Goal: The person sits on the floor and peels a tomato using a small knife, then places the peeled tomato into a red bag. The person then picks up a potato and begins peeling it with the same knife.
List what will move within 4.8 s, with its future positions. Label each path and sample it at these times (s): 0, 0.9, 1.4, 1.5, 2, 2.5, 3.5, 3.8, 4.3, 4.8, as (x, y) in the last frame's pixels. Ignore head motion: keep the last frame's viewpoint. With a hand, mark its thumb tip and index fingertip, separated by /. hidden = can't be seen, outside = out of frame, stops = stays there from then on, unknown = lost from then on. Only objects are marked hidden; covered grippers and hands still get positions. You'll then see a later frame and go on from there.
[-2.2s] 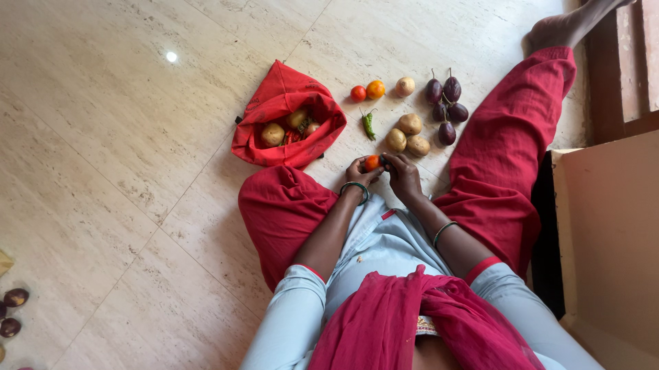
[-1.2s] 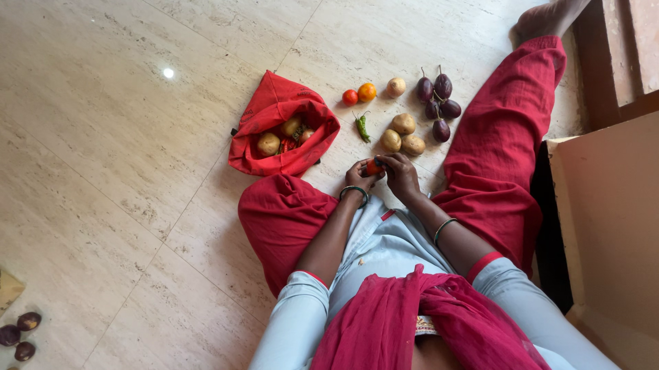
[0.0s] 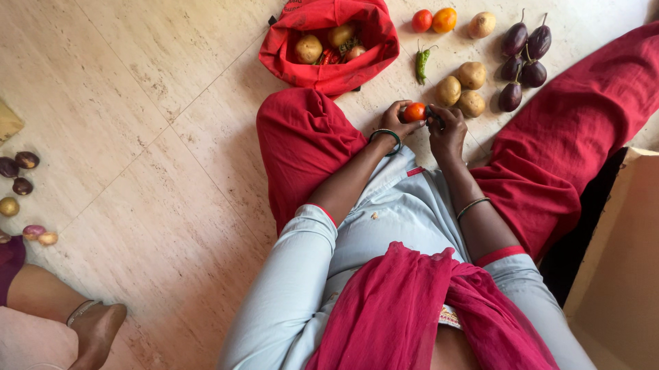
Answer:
left hand: (424, 123)/(412, 102) (425, 127)/(422, 99) (429, 127)/(422, 102) (430, 127)/(423, 102) (430, 126)/(425, 102) (430, 125)/(424, 101) (430, 130)/(428, 104) (428, 121)/(418, 102) (428, 119)/(424, 95) (428, 120)/(421, 94)

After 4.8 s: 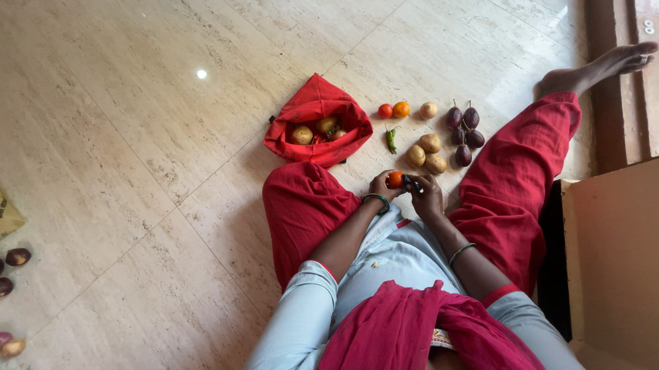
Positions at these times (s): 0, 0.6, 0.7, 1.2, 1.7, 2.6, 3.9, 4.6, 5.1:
red-orange tomato: (395, 180) (391, 190) hidden hidden hidden (402, 180) (394, 149) (409, 146) (424, 143)
small dark blue cloth: (411, 184) (406, 191) (406, 192) (405, 200) (403, 203) (399, 165) (399, 133) (411, 130) (428, 130)
left hand: (408, 189)/(398, 171) (405, 188)/(405, 180) (404, 189)/(405, 181) (405, 197)/(404, 191) (401, 199)/(401, 192) (397, 167)/(403, 165) (388, 144)/(395, 136) (400, 143)/(410, 138) (415, 138)/(427, 128)
right hand: (409, 185)/(409, 176) (400, 199)/(403, 179) (401, 203)/(404, 182) (549, 165)/(548, 152) (538, 203)/(528, 196) (395, 178)/(391, 152) (396, 142)/(392, 133) (413, 131)/(409, 122) (426, 130)/(422, 122)

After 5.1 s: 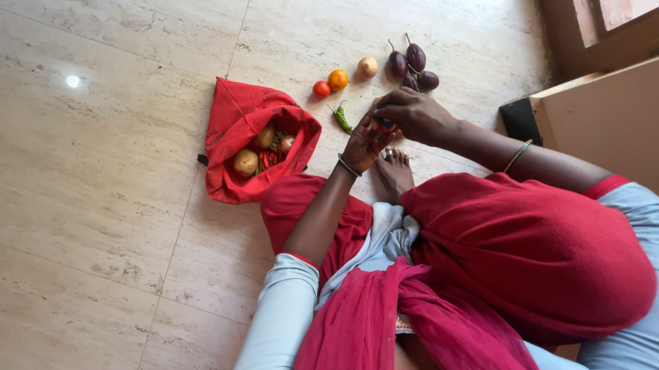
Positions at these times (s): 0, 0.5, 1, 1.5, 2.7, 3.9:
red-orange tomato: (384, 123) (384, 108) (394, 123) (395, 116) (393, 122) (397, 117)
small dark blue cloth: (385, 120) (385, 96) (397, 118) hidden (455, 90) (416, 110)
left hand: (373, 125)/(379, 104) (377, 113)/(383, 96) (389, 124)/(392, 106) (386, 121)/(389, 106) (384, 124)/(388, 107) (392, 121)/(393, 113)
right hand: (384, 120)/(375, 114) (387, 90)/(377, 91) (405, 119)/(392, 109) (426, 142)/(409, 130) (459, 103)/(443, 95) (413, 112)/(408, 104)

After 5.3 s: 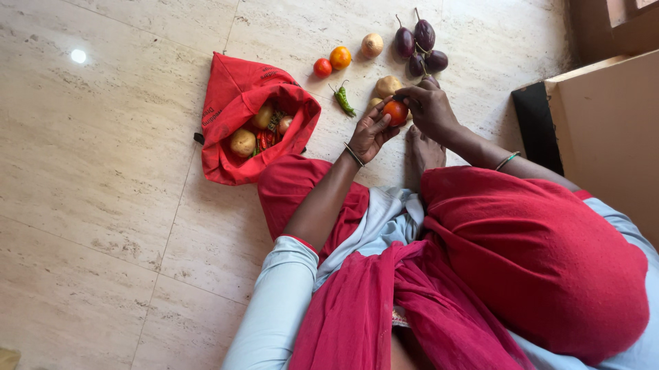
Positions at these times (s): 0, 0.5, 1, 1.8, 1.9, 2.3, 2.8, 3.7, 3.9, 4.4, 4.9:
red-orange tomato: (394, 112) (392, 116) (392, 110) (387, 108) (388, 108) (378, 98) (375, 73) (379, 67) (371, 54) (372, 59) (378, 57)
small dark blue cloth: (406, 101) (402, 105) (398, 108) (393, 100) (392, 103) (405, 65) (378, 56) (379, 55) (373, 49) (371, 51) (381, 48)
left hand: (387, 116)/(391, 100) (390, 117)/(392, 103) (388, 116)/(389, 97) (383, 114)/(382, 94) (382, 116)/(383, 95) (371, 112)/(372, 83) (367, 80)/(368, 59) (369, 69)/(379, 57) (364, 62)/(369, 47) (359, 63)/(362, 43) (370, 62)/(372, 42)
right hand: (405, 100)/(397, 93) (403, 105)/(393, 97) (403, 108)/(395, 102) (396, 101)/(390, 98) (393, 104)/(386, 100) (407, 62)/(393, 61) (384, 73)/(370, 66) (388, 60)/(371, 50) (384, 64)/(369, 54) (380, 66)/(367, 60) (392, 58)/(379, 54)

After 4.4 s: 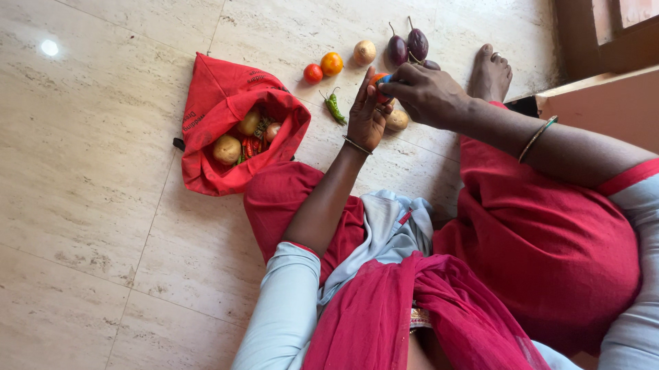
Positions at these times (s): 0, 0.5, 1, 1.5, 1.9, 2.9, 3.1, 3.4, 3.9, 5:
red-orange tomato: (381, 86) (387, 85) (384, 84) (384, 84) (385, 85) (386, 92) (390, 95) (376, 83) (382, 90) (384, 107)
small dark blue cloth: (385, 81) (395, 78) (395, 83) (395, 79) (392, 81) (388, 84) (392, 86) (386, 86) (399, 76) (385, 100)
left hand: (368, 90)/(371, 70) (379, 89)/(380, 70) (381, 90)/(379, 69) (377, 88)/(381, 76) (377, 90)/(381, 75) (375, 91)/(383, 76) (380, 98)/(387, 80) (373, 89)/(375, 69) (382, 98)/(376, 74) (395, 116)/(386, 91)
right hand: (394, 96)/(381, 89) (405, 88)/(392, 84) (405, 92)/(393, 89) (402, 88)/(392, 85) (404, 95)/(385, 91) (398, 95)/(382, 90) (398, 90)/(385, 84) (400, 94)/(384, 92) (404, 81)/(393, 69) (397, 115)/(382, 107)

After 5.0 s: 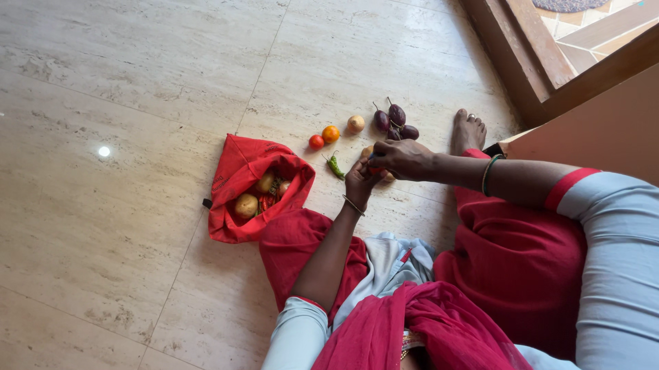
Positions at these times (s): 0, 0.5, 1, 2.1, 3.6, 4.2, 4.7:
red-orange tomato: (375, 165) (373, 162) (374, 163) (374, 155) (359, 151) stops
left hand: (385, 172)/(375, 153) (382, 170)/(370, 149) (385, 170)/(372, 151) (380, 168)/(372, 148) (359, 158)/(355, 146) (360, 160)/(363, 154) (356, 160)/(359, 149)
right hand: (385, 169)/(371, 163) (385, 162)/(366, 160) (382, 163)/(366, 159) (381, 168)/(369, 165) (382, 157)/(365, 155) (378, 158)/(363, 152) (375, 166)/(363, 158)

